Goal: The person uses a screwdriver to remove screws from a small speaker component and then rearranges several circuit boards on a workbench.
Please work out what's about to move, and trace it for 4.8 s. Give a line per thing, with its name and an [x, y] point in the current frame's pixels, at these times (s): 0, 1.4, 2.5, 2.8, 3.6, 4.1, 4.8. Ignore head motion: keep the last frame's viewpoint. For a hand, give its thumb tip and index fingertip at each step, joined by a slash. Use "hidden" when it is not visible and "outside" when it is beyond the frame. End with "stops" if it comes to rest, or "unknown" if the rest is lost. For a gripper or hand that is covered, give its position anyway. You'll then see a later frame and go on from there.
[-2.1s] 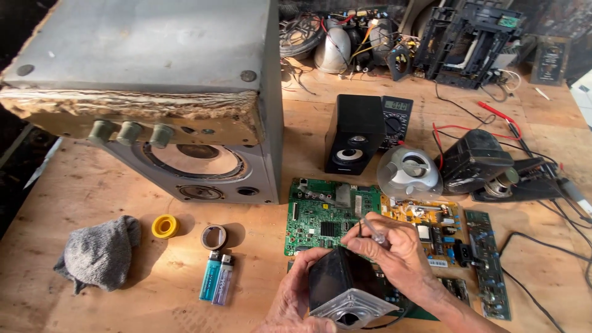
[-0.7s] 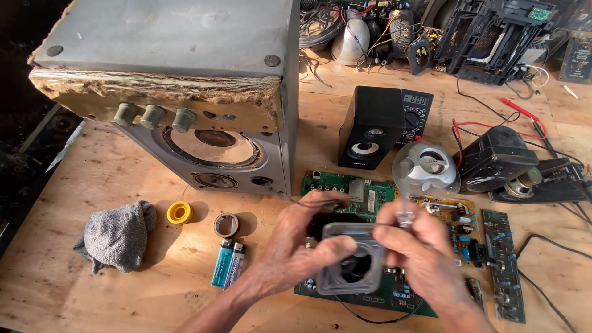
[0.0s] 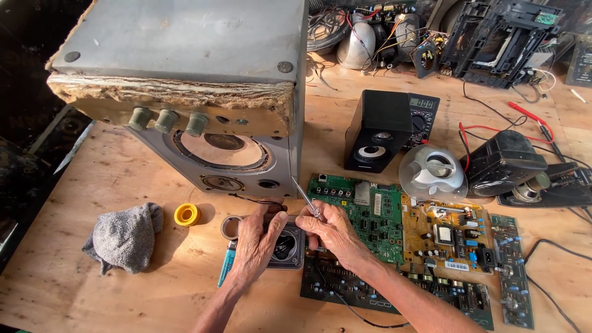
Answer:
small square speaker with clear front: [285, 246] [281, 218] [280, 267] [280, 267] [285, 290] [287, 309] [270, 280]
clear-handled screwdriver: [310, 203] [350, 231] [359, 259] [342, 232] [305, 222] [336, 207] [376, 197]
left hand: [283, 213]/[285, 210] [292, 245]/[266, 191] [292, 301]/[259, 228] [302, 304]/[248, 238] [304, 296]/[252, 276] [305, 314]/[254, 293] [281, 306]/[257, 245]
right hand: [297, 219]/[302, 223] [358, 249]/[351, 239] [358, 272]/[352, 268] [338, 246]/[338, 244] [286, 229]/[282, 220] [311, 223]/[308, 226] [346, 221]/[354, 217]

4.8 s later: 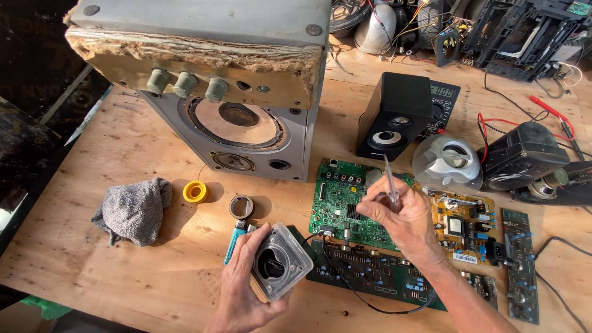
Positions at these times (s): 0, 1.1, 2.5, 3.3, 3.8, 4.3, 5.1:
small square speaker with clear front: [279, 262] [283, 230] [290, 211] [299, 211] [289, 203] [292, 206] [296, 209]
clear-handled screwdriver: [391, 185] [370, 240] [327, 172] [309, 173] [310, 171] [319, 162] [309, 166]
left hand: [289, 288]/[267, 226] [272, 257]/[284, 198] [291, 239]/[282, 180] [304, 237]/[289, 178] [294, 232]/[277, 172] [299, 229]/[281, 175] [302, 228]/[280, 177]
right hand: [359, 208]/[367, 204] [364, 259]/[362, 259] [316, 181]/[323, 174] [302, 175]/[308, 172] [305, 179]/[310, 170] [310, 176]/[312, 174] [292, 174]/[308, 170]

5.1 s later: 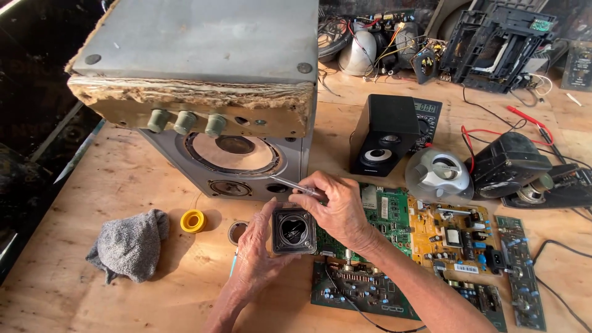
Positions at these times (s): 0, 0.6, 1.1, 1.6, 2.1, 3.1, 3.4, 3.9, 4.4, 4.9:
small square speaker with clear front: [293, 231] [292, 223] [292, 224] [292, 225] [298, 233] [359, 177] [358, 167] [348, 150] [345, 146] [352, 146]
clear-handled screwdriver: [303, 189] [316, 190] [409, 183] [492, 214] [498, 233] [383, 110] [392, 111] stops
black box speaker with white ring: [384, 135] [384, 135] [384, 135] [384, 135] [384, 135] [377, 124] [389, 133] stops
left hand: [301, 250]/[275, 201] [298, 250]/[271, 195] [298, 250]/[270, 195] [298, 253]/[277, 201] [300, 251]/[273, 209] [353, 205]/[349, 156] [358, 193]/[349, 147] [348, 173]/[333, 124] [337, 174]/[338, 124] [353, 168]/[365, 134]
right hand: [287, 198]/[303, 192] [311, 204]/[318, 192] [424, 206]/[423, 195] [501, 243]/[501, 227] [507, 258]/[507, 242] [358, 129]/[399, 103] [373, 123]/[415, 103] [371, 127]/[415, 105] stops

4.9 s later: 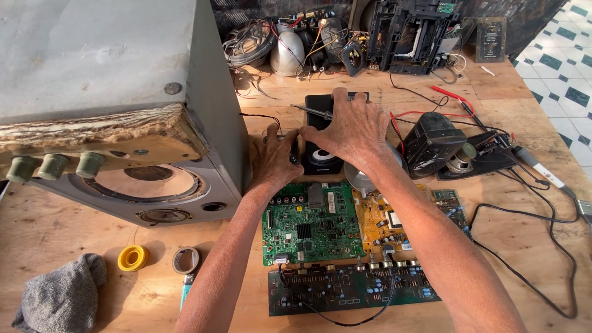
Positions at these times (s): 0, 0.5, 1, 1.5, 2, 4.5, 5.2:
small square speaker with clear front: [290, 150] [289, 151] [294, 155] [280, 158] stops
clear-handled screwdriver: [315, 112] [313, 116] [380, 108] [424, 128] [420, 136] hidden [388, 261]
round silver speaker: [364, 178] [364, 178] [364, 178] [364, 178] [389, 158] [377, 166] [377, 166]
left hand: [295, 171]/[302, 135] [296, 175]/[300, 139] [300, 178]/[286, 134] [380, 206]/[399, 168] [380, 183]/[405, 155] [223, 304]/[189, 294] [213, 305]/[188, 299]
right hand: [302, 130]/[339, 102] [298, 136]/[338, 108] [372, 119]/[391, 99] [417, 131]/[451, 103] [421, 143]/[446, 115] [465, 221]/[471, 201] [379, 280]/[379, 246]

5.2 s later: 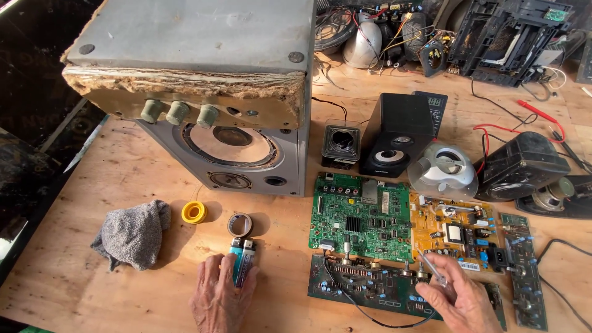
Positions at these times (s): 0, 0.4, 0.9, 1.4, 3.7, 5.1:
clear-handled screwdriver: [434, 270] [425, 283] [566, 326] outside hidden hidden
paintbrush: outside outside outside outside [473, 271] [305, 209]
black tape roll: [240, 225] [240, 225] [240, 225] [240, 225] [238, 222] [242, 261]
teal lighter: [236, 260] [236, 260] [236, 260] [236, 260] hidden [184, 279]
left hand: [253, 268]/[233, 257] [247, 275]/[231, 265] [284, 276]/[271, 261] [323, 289]/[320, 280] [265, 259]/[252, 231] [257, 271]/[247, 242]
right hand: [420, 287]/[426, 254] [441, 297]/[428, 281] outside outside [502, 314]/[472, 302] [294, 209]/[297, 209]

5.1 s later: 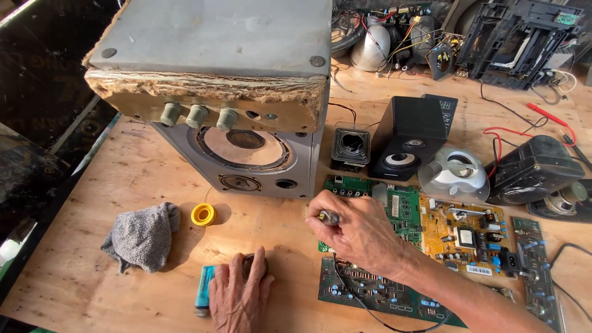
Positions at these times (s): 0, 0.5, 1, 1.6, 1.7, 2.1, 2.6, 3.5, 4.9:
paintbrush: [326, 217] [353, 235] [344, 276] [325, 280] [304, 258] [270, 241] [256, 239] [258, 261] outside
black tape roll: [253, 266] [228, 275] [242, 273] [195, 254] [199, 258] [205, 302] [236, 313] hidden hidden
teal lighter: [204, 289] [197, 284] [211, 277] [211, 277] [211, 277] [222, 260] [200, 268] [199, 285] [121, 250]
purple lighter: [254, 293] [254, 293] [254, 293] [254, 293] [254, 293] [254, 293] [246, 302] [212, 266] hidden
grey cloth: [142, 237] [142, 237] [142, 237] [142, 237] [142, 237] [142, 237] [142, 237] [142, 237] [156, 234]
left hand: [269, 277]/[260, 248] [253, 289]/[233, 258] [248, 284]/[237, 259] [208, 265]/[193, 242] [209, 271]/[198, 246] [220, 297]/[213, 298] [249, 309]/[238, 314] [193, 256]/[206, 254] [138, 240]/[130, 224]
right hand: [311, 216]/[315, 217] [344, 239]/[346, 237] [335, 283]/[341, 277] [319, 266]/[312, 267] [288, 263]/[275, 261] [252, 256]/[250, 242] [234, 257]/[228, 249] [218, 287]/[210, 265] outside

